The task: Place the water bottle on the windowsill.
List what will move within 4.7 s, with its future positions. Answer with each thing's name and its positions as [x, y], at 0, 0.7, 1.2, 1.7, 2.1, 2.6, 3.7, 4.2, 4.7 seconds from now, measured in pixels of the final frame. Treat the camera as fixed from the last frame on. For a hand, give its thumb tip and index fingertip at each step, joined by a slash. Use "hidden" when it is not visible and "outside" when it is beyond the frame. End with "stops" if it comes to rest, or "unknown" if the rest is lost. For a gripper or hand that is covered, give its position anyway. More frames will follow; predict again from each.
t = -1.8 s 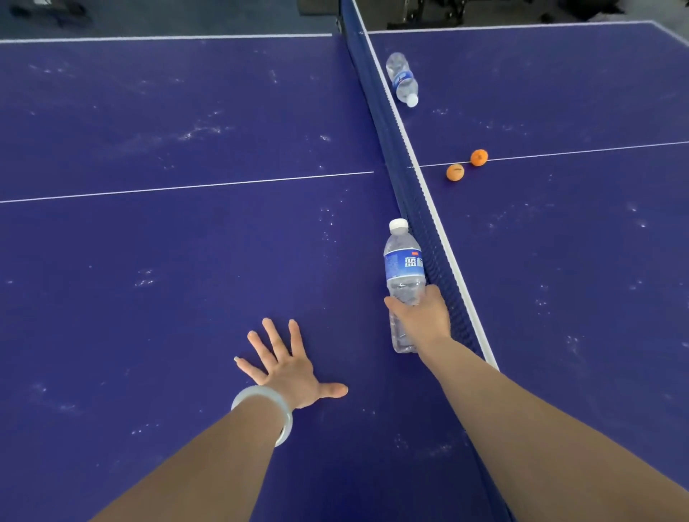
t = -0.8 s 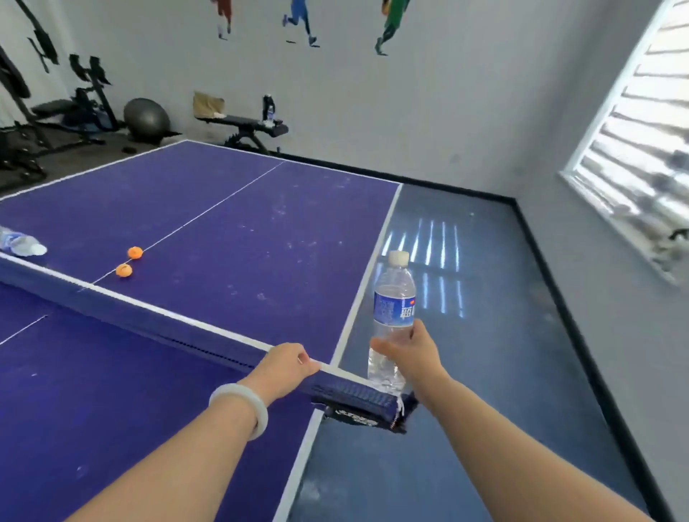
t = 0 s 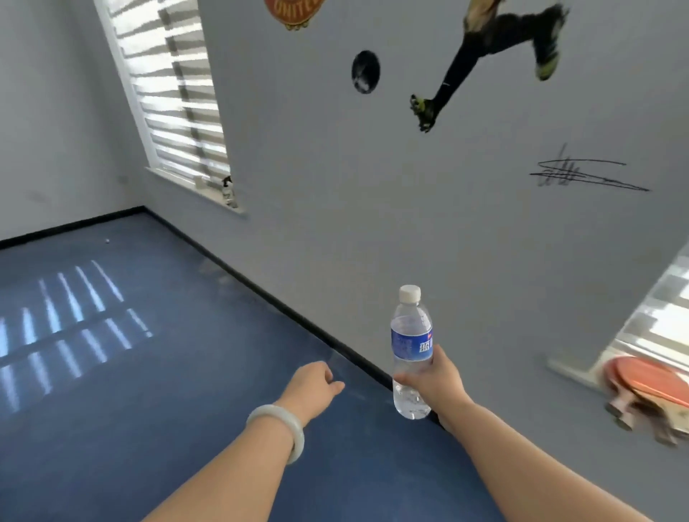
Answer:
clear water bottle with blue label: [411, 354] outside outside outside outside outside outside hidden hidden
left hand: [341, 379]/[332, 379] [630, 398]/[612, 391] outside outside outside/[672, 384] outside/[673, 386] [658, 377]/[631, 371] [529, 363]/[504, 363] [332, 373]/[302, 380]
right hand: [401, 374]/[412, 363] outside outside outside outside outside [683, 387]/[675, 380] [548, 343]/[525, 328] [357, 324]/[345, 313]

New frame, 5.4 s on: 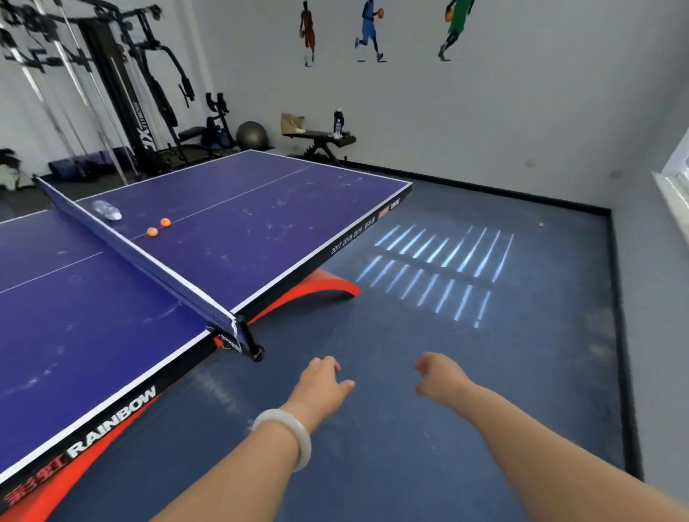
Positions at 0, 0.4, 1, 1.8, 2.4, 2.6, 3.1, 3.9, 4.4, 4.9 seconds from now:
pale orange ping-pong ball: [152, 231] [152, 231] [152, 231] [152, 231] [152, 231] [152, 231] [155, 234] [180, 233] [211, 255] [227, 294]
bright orange ping-pong ball: [165, 223] [165, 223] [165, 223] [165, 223] [165, 223] [165, 223] [174, 227] [198, 225] [218, 239] [212, 262]
left hand: [349, 378]/[336, 369] [303, 272]/[292, 271] [259, 232]/[251, 236] [197, 231]/[187, 235] [169, 231]/[147, 229] [165, 232]/[138, 229] [160, 235]/[153, 232] [186, 235]/[178, 230] [218, 255]/[213, 252] [231, 290]/[230, 291]
right hand: [417, 389]/[417, 368] [344, 275]/[348, 271] [282, 225]/[281, 224] [217, 224]/[216, 222] [175, 223]/[172, 215] [164, 226]/[159, 214] [171, 232]/[167, 227] [196, 232]/[196, 227] [222, 248]/[219, 243] [223, 273]/[218, 268]

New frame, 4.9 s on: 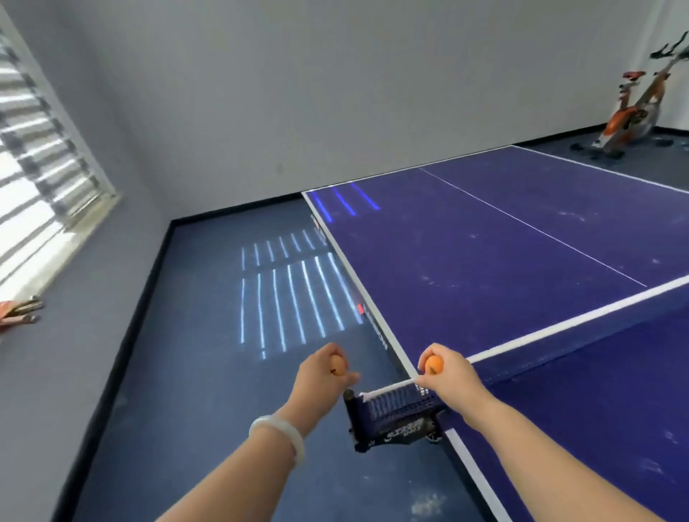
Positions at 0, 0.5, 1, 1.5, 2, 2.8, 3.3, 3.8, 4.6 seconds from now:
pale orange ping-pong ball: [337, 365] [158, 359] [111, 328] [93, 303] [13, 293] outside outside outside outside
bright orange ping-pong ball: [434, 365] [231, 324] [173, 299] [123, 270] [58, 256] outside outside outside outside
left hand: [355, 376]/[343, 371] [162, 352]/[165, 356] [113, 320]/[116, 320] [97, 292]/[97, 290] [18, 281]/[15, 281] outside outside outside outside
right hand: [417, 382]/[423, 375] [217, 329]/[220, 331] [169, 307]/[161, 304] [119, 274]/[111, 271] [53, 259]/[44, 257] outside outside outside outside

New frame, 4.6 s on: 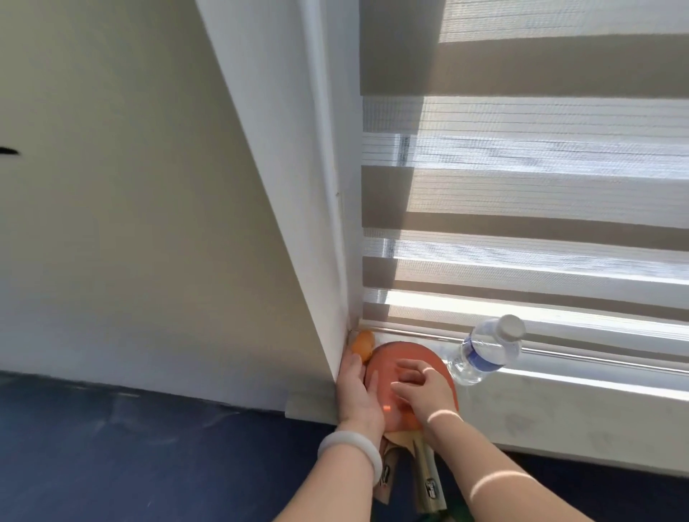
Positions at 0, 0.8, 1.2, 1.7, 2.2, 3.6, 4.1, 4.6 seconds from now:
left hand: [359, 355]/[356, 345] [354, 358]/[354, 353] [354, 362]/[354, 362] [345, 425]/[344, 414] outside unknown
right hand: [391, 390]/[394, 367] [396, 395]/[400, 373] [391, 407]/[396, 384] [410, 468]/[408, 440] outside unknown

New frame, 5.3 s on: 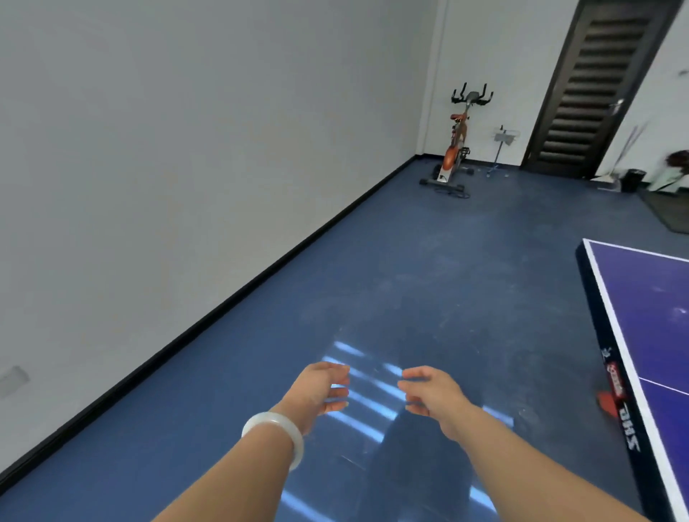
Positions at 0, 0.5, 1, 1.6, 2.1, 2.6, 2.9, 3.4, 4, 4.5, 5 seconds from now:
left hand: [347, 369]/[347, 371] [437, 249]/[436, 252] [473, 189]/[470, 191] [563, 155]/[563, 156] [642, 160]/[643, 162] outside outside outside outside outside outside
right hand: [401, 386]/[403, 378] [469, 263]/[472, 263] [503, 202]/[509, 203] [586, 170]/[594, 172] [664, 176]/[672, 179] outside outside outside outside outside outside

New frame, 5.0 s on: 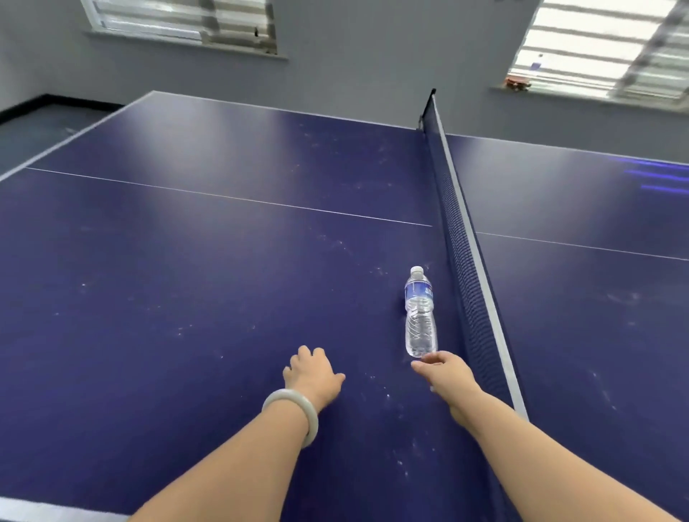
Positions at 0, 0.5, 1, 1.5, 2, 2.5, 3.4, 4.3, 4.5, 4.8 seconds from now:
clear water bottle with blue label: [420, 312] [418, 310] [412, 333] [473, 394] outside hidden hidden outside outside outside
left hand: [342, 368]/[321, 360] [358, 359]/[310, 323] [358, 360]/[310, 324] [354, 356]/[327, 339] outside/[635, 484] unknown
right hand: [413, 365]/[421, 363] [402, 319]/[433, 323] [396, 349]/[412, 348] [436, 416]/[463, 399] outside unknown

